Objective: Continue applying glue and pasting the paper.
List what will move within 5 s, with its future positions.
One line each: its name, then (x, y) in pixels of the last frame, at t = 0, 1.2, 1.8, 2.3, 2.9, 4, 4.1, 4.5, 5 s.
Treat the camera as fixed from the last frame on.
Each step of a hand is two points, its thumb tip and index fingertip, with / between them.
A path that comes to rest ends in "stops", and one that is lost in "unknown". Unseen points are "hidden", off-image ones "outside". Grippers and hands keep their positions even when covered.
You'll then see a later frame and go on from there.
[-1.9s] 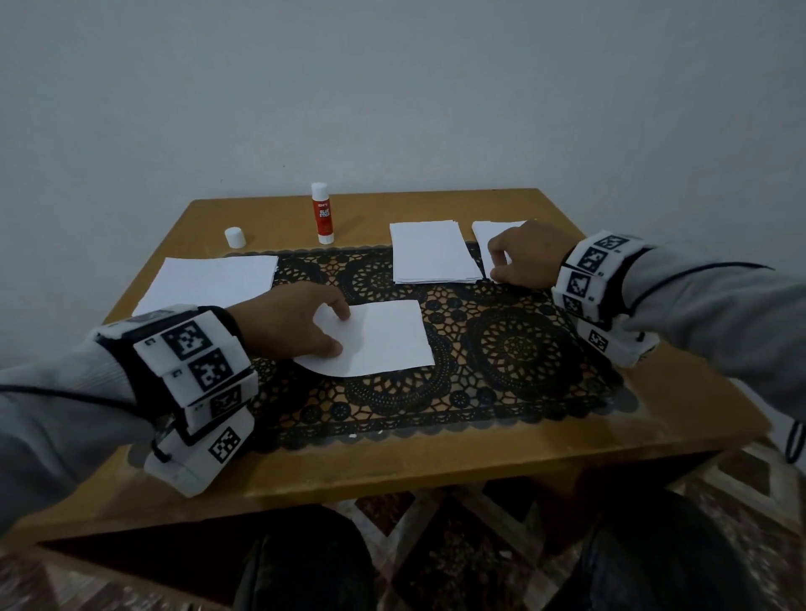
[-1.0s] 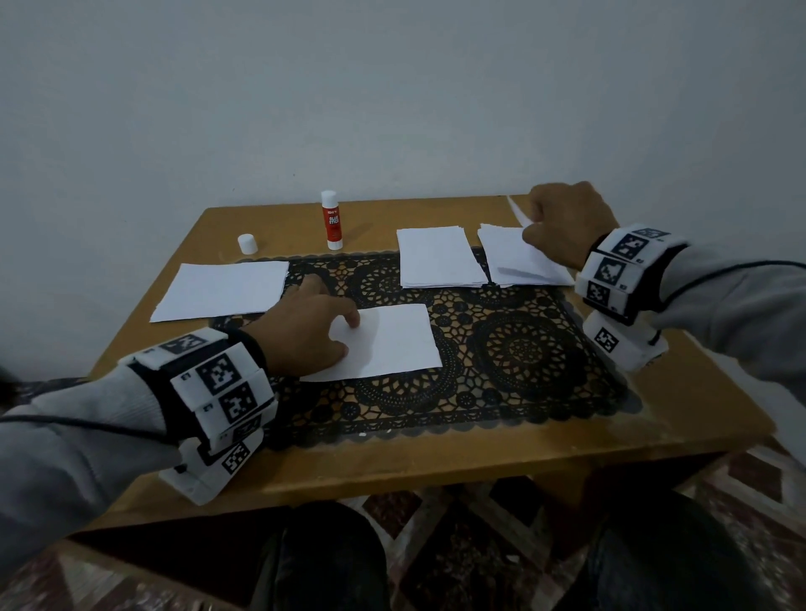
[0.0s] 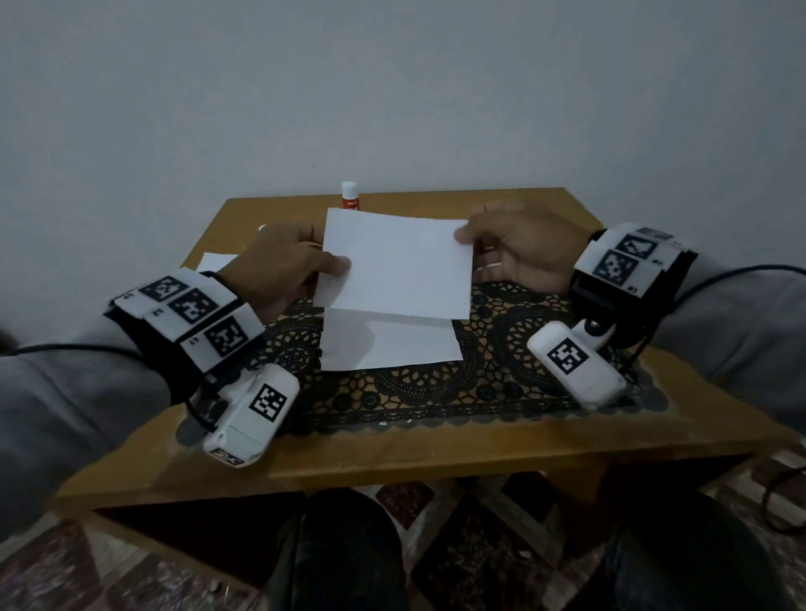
white paper sheet: (397, 266) (387, 327) (389, 332) (386, 331) (381, 332) (386, 334) (378, 335) (368, 335) (387, 335)
left hand: (347, 264)/(349, 251) (337, 323)/(313, 337) (345, 331)/(319, 327) (356, 363)/(361, 308) (358, 368)/(362, 309) (351, 367)/(360, 315) (348, 366)/(358, 314) (349, 356)/(356, 309) (377, 336)/(378, 298)
right hand: (453, 237)/(465, 232) (432, 317)/(456, 323) (433, 320)/(457, 320) (399, 411)/(398, 335) (393, 417)/(398, 338) (410, 352)/(415, 298) (389, 388)/(391, 321) (378, 382)/(372, 325) (400, 346)/(402, 297)

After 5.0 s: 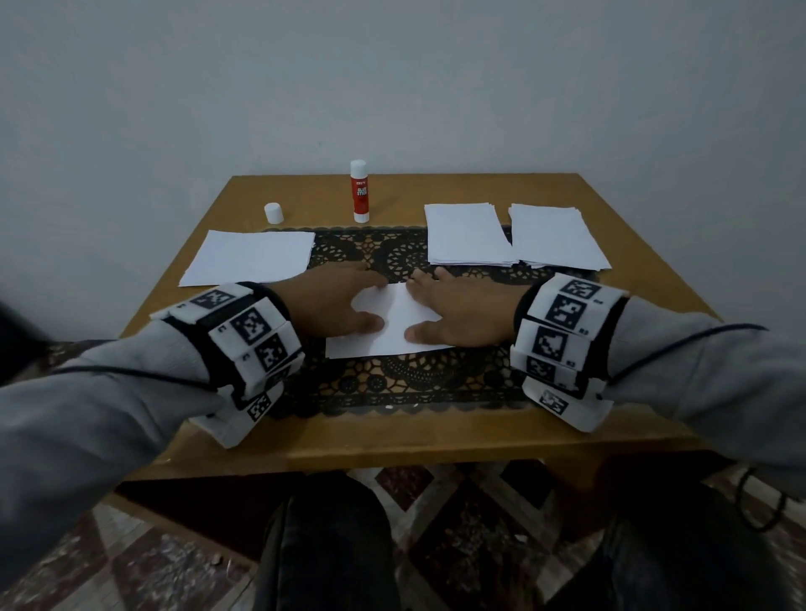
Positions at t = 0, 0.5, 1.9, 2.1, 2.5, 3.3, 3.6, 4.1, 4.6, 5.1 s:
white paper sheet: (394, 319) (391, 321) (396, 318) (394, 318) (397, 317) (392, 301) (382, 258) (288, 247) (226, 234) (228, 250)
left hand: (384, 319)/(386, 281) (362, 309)/(375, 266) (354, 298)/(356, 279) (348, 292)/(346, 285) (343, 281)/(349, 281) (326, 241)/(333, 248) (307, 208)/(314, 213) (259, 253)/(254, 210) (195, 255)/(208, 234) (208, 277)/(211, 260)
right hand: (408, 330)/(410, 280) (419, 316)/(419, 282) (432, 300)/(461, 306) (428, 302)/(438, 294) (435, 296)/(438, 288) (437, 279)/(458, 280) (432, 262)/(442, 269) (370, 250)/(376, 249) (306, 241)/(309, 244) (307, 255)/(317, 262)

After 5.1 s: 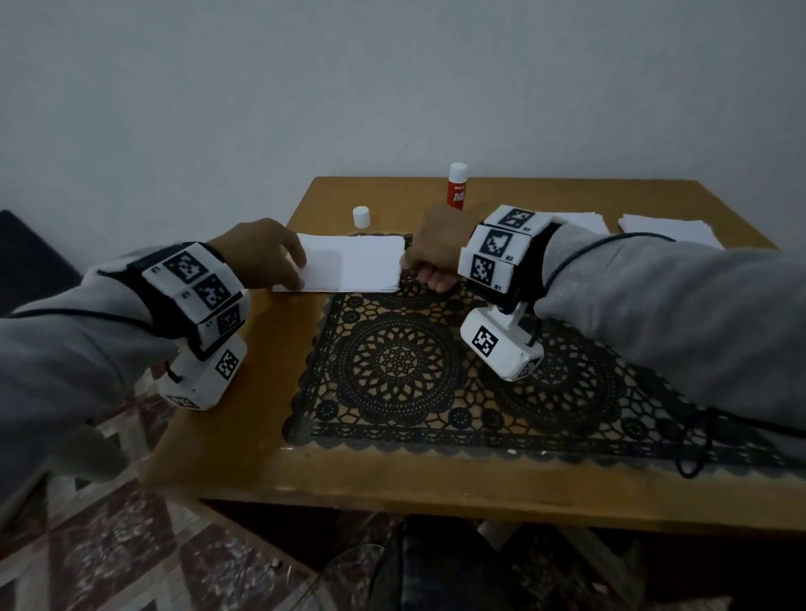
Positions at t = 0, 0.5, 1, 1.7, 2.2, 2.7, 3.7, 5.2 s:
white paper sheet: (345, 262) (370, 256) stops
white paper sheet: (582, 222) (582, 222) (582, 222) (582, 222) (582, 222) (582, 222) (587, 250) (530, 340)
left hand: (300, 283)/(302, 265) (377, 248)/(384, 243) (551, 259)/(553, 239) (567, 279)/(571, 260) (556, 275)/(567, 257) (551, 274)/(568, 256) (571, 237)/(566, 250) (500, 370)/(527, 331)
right hand: (403, 265)/(414, 273) (579, 260)/(592, 274) (621, 250)/(633, 266) (634, 246)/(639, 263) (635, 254)/(635, 264) (628, 262)/(624, 274) (616, 272)/(600, 282) (597, 250)/(594, 255)

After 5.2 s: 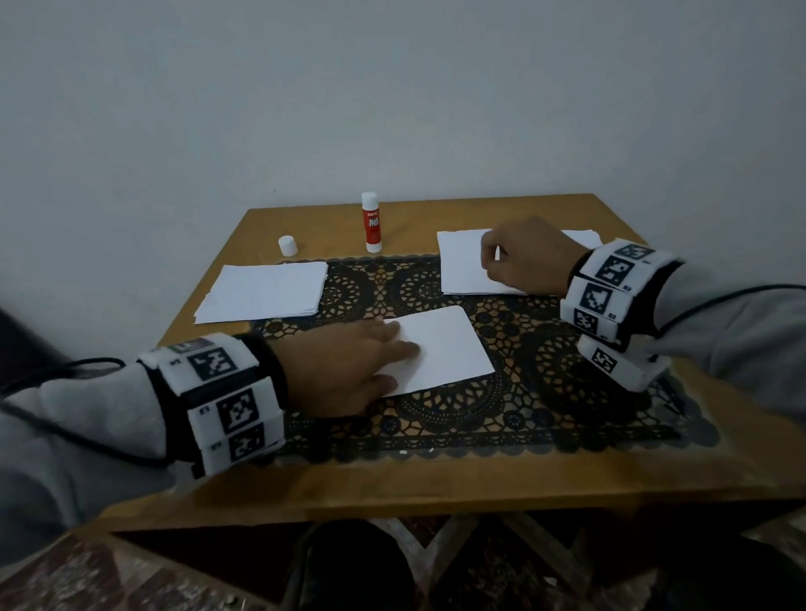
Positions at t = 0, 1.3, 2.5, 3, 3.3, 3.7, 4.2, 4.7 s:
red and white glue stick: (371, 223) (381, 261) (404, 306) (460, 297) (462, 290) (457, 306) (477, 337) (496, 333)
left hand: (398, 378)/(427, 340) (421, 410)/(419, 342) (428, 415)/(425, 345) (418, 375)/(434, 337) (408, 358)/(449, 324) (410, 357)/(450, 323) (412, 358)/(449, 322) (407, 362)/(387, 311)
right hand: (488, 264)/(488, 268) (388, 266)/(402, 279) (392, 299)/(409, 299) (447, 294)/(468, 294) (448, 275)/(469, 278) (443, 297)/(460, 307) (463, 333)/(481, 341) (482, 312)/(498, 334)

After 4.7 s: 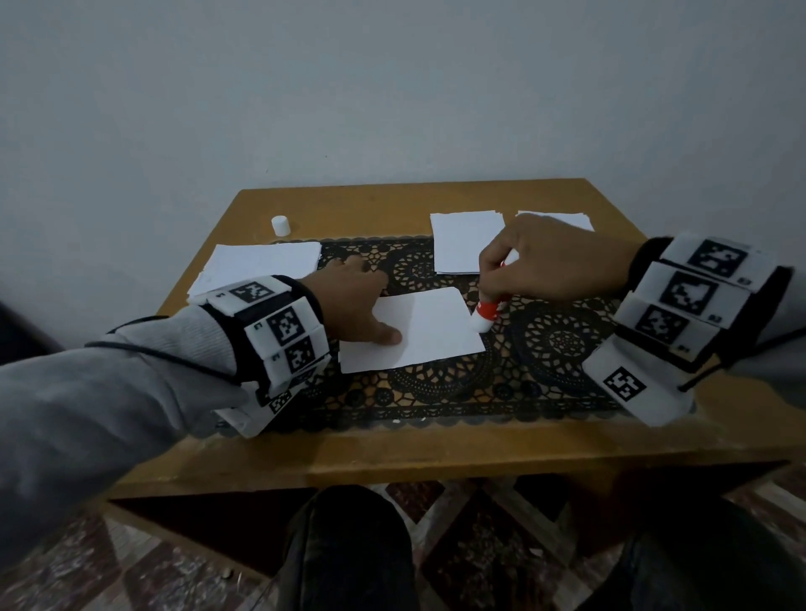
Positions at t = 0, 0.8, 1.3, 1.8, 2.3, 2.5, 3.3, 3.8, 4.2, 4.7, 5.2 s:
white paper sheet: (411, 329) (412, 327) (405, 346) (399, 337) (401, 347) (402, 347) (389, 353) (396, 338) (386, 318) stops
red and white glue stick: (487, 307) (485, 303) (468, 313) (457, 280) (441, 287) (440, 291) (426, 370) (462, 338) (461, 280) (425, 275) (426, 285)
left hand: (401, 339)/(381, 289) (401, 337)/(389, 297) (386, 323)/(432, 312) (376, 320)/(394, 289) (403, 340)/(423, 295) (406, 342)/(427, 292) (400, 342)/(422, 282) (378, 303)/(409, 304) (347, 314)/(375, 300) (376, 331)/(378, 306) (376, 330)/(378, 309)
right hand: (474, 287)/(489, 308) (476, 284)/(487, 302) (458, 297)/(468, 312) (449, 261)/(458, 276) (429, 275)/(443, 284) (427, 278)/(444, 288) (406, 368)/(419, 373) (441, 331)/(458, 340) (453, 260)/(469, 275) (416, 259)/(428, 268) (415, 271)/(433, 277)

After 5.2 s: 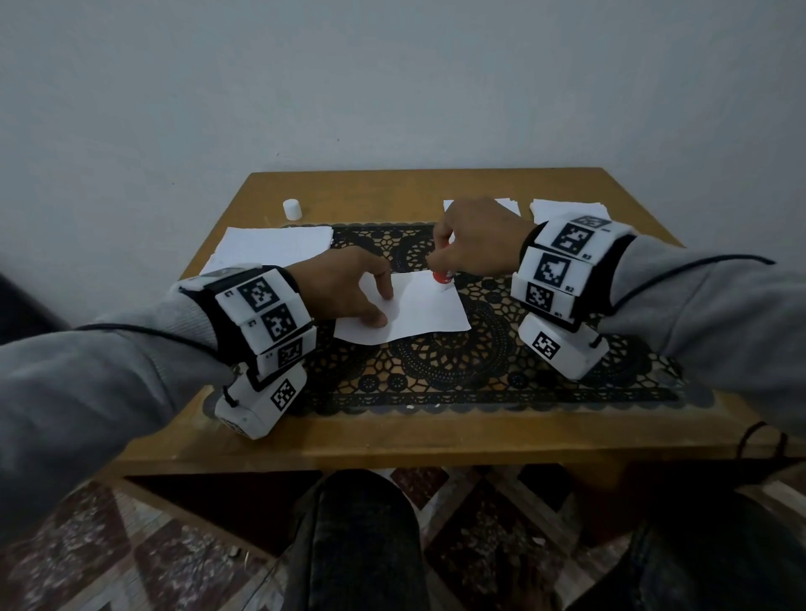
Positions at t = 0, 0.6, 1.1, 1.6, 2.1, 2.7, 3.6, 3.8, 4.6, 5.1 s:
white paper sheet: (404, 306) (405, 305) (401, 304) (400, 306) (395, 306) (423, 331) stops
white paper sheet: (569, 210) (569, 210) (569, 210) (569, 210) (569, 210) (569, 210) (590, 211) (629, 188) (489, 217) (440, 309)
red and white glue stick: (442, 271) (467, 316) (438, 172) (376, 186) (386, 184) stops
left hand: (389, 316)/(391, 295) (389, 318)/(392, 296) (390, 322)/(397, 294) (380, 320)/(397, 294) (365, 298)/(393, 292) (396, 318)/(422, 308) (388, 300)/(402, 290) (386, 275)/(402, 267) (395, 222)/(399, 231) (368, 283)/(348, 293)
right hand: (430, 257)/(448, 264) (451, 303)/(468, 309) (428, 182)/(441, 177) (376, 202)/(388, 183) (453, 201)/(454, 186) (565, 262)/(564, 239) (582, 211)/(587, 214) (600, 166)/(603, 167) (510, 176)/(532, 174) (484, 309)/(489, 308)

